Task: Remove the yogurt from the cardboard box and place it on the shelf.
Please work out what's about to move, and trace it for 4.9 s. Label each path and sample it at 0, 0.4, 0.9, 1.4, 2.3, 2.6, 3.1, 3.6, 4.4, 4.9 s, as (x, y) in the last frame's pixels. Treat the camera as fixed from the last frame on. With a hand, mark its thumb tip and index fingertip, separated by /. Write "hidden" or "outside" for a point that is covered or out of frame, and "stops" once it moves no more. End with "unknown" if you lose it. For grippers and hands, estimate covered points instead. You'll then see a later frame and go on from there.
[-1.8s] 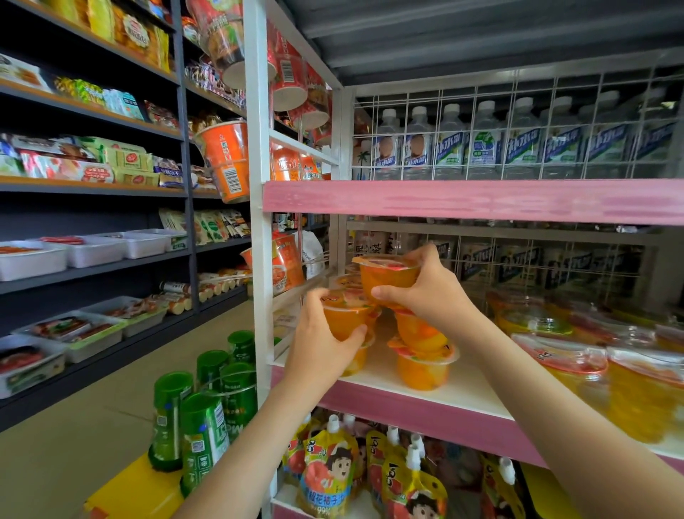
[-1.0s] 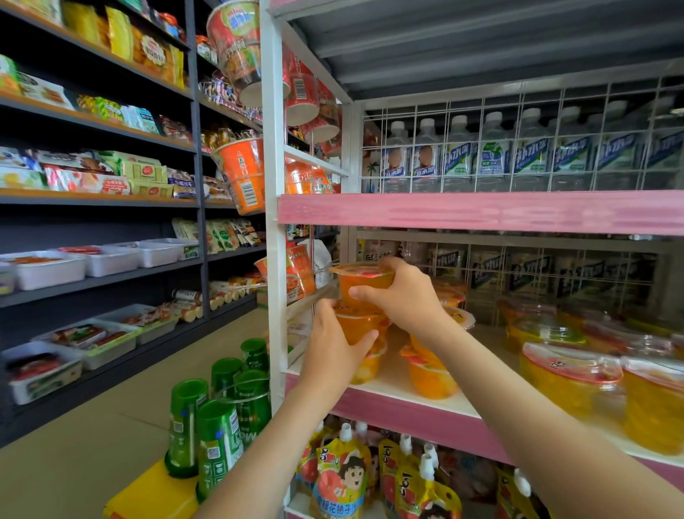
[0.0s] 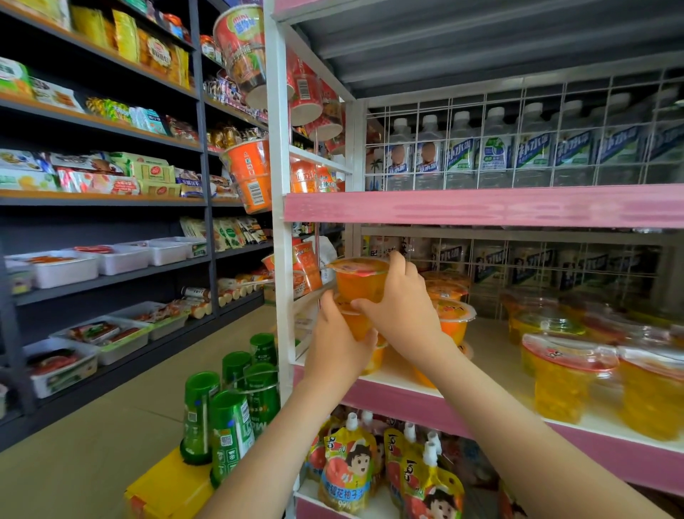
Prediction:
yellow and white yogurt cup: hidden hidden outside outside outside (141, 517) (176, 270) (375, 65) (388, 173) (393, 180)
left hand: (378, 321)/(341, 285) (299, 443)/(267, 386) outside outside outside outside/(129, 480) (183, 307)/(164, 242) (376, 117)/(362, 31) (369, 209)/(371, 164) (382, 189)/(373, 170)
right hand: (352, 297)/(394, 244) (324, 404)/(328, 345) outside outside outside outside/(158, 451) (200, 352)/(204, 247) (388, 108)/(386, 41) (394, 201)/(391, 144) (400, 210)/(394, 161)

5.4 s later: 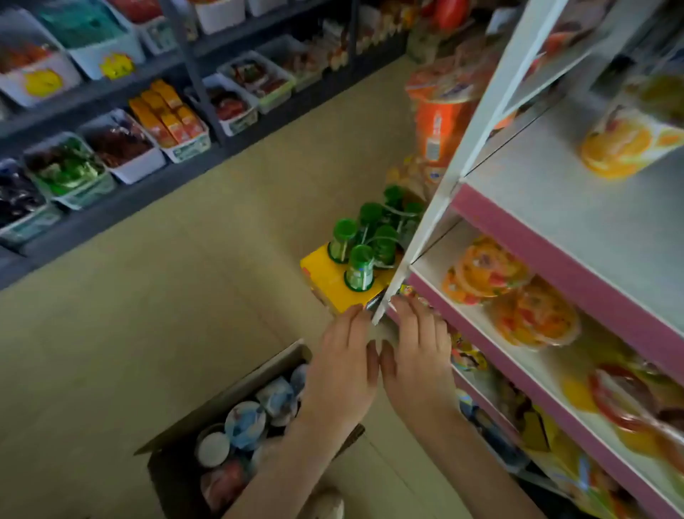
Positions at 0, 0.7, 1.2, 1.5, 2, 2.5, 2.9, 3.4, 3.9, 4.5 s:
pink and white yogurt cup: (305, 435) (305, 435) (300, 430) (296, 426) (319, 369) (482, 317) (603, 221) (620, 174) (630, 168) hidden
left hand: (372, 341)/(369, 309) (277, 452)/(277, 418) (271, 462)/(270, 437) (282, 462)/(273, 433) (329, 402)/(305, 363) (502, 362)/(472, 290) (611, 261)/(596, 185) (633, 204)/(622, 137) (633, 208)/(602, 128) (280, 454)/(269, 424)
right hand: (391, 340)/(398, 295) (300, 453)/(310, 411) (285, 445)/(308, 411) (278, 443)/(305, 410) (310, 375)/(344, 355) (503, 343)/(515, 296) (624, 253)/(630, 206) (627, 180)/(632, 161) (662, 181)/(672, 165) (320, 419)/(331, 379)

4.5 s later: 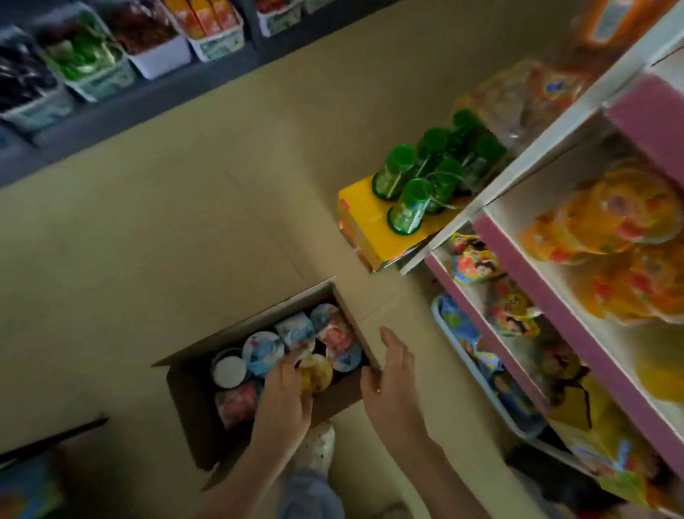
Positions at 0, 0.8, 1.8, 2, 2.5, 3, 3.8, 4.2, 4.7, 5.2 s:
pink and white yogurt cup: (337, 335) (327, 323) (473, 316) (597, 293) outside outside outside outside outside outside
left hand: (310, 389)/(299, 357) (301, 366)/(294, 339) (462, 369)/(471, 286) (576, 346)/(600, 262) outside outside outside outside outside (285, 425)/(283, 376)
right hand: (365, 362)/(381, 321) (325, 349)/(318, 318) (453, 352)/(530, 283) (555, 350)/(679, 272) outside outside outside outside outside (318, 384)/(324, 348)

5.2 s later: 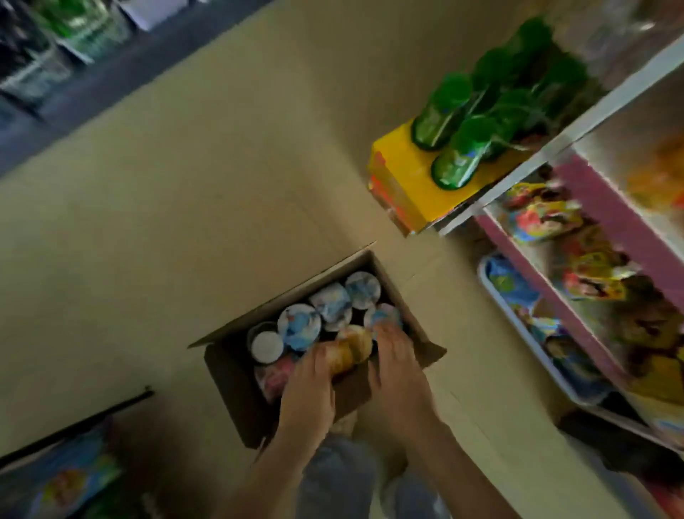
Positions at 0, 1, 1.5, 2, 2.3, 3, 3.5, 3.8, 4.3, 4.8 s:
blue and white yogurt cup: (299, 325) (303, 320) (344, 330) (633, 344) outside hidden outside stops
left hand: (335, 407)/(329, 356) (321, 330)/(292, 304) (357, 357)/(341, 311) outside/(643, 272) outside unknown
right hand: (369, 365)/(374, 326) (347, 348)/(345, 316) (359, 354)/(363, 304) (571, 386)/(656, 321) outside unknown

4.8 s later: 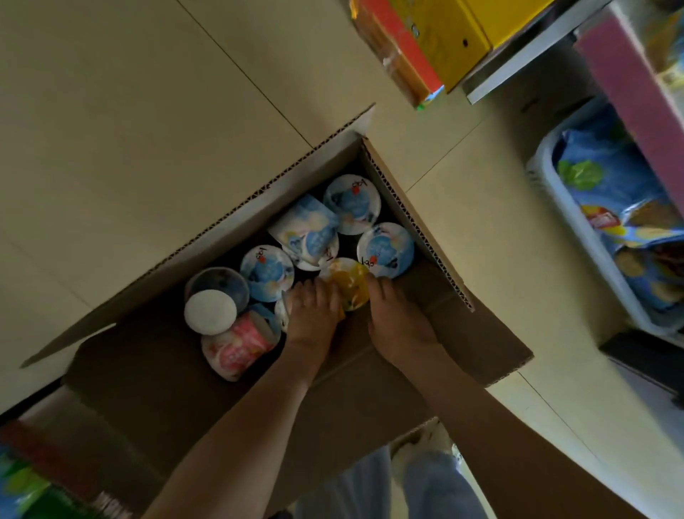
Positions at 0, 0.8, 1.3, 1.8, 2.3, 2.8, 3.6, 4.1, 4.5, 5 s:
yellow and white yogurt cup: (326, 300) (421, 392) hidden hidden hidden hidden hidden hidden hidden hidden
left hand: (328, 313)/(329, 275) (442, 422)/(432, 298) unknown
right hand: (371, 310)/(368, 267) (419, 427)/(457, 307) unknown

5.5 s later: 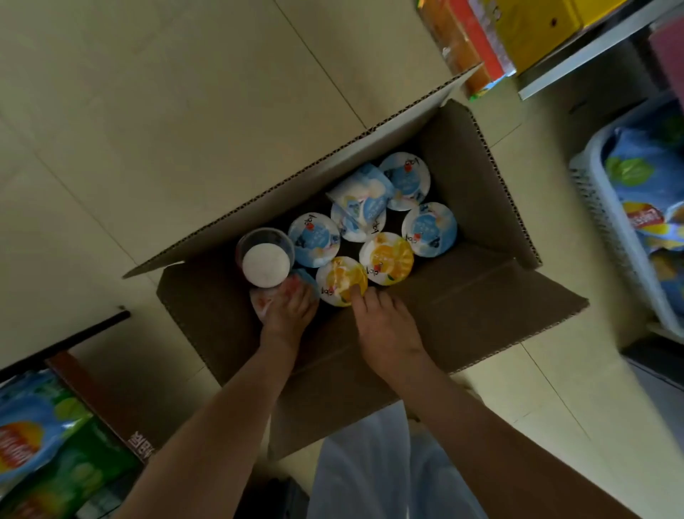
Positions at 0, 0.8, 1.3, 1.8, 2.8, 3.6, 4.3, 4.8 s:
pink and white yogurt cup: (278, 300) (425, 293) hidden hidden hidden hidden hidden hidden
left hand: (287, 329)/(318, 291) (387, 355)/(419, 257) unknown
right hand: (362, 325)/(354, 277) (424, 342)/(448, 247) unknown

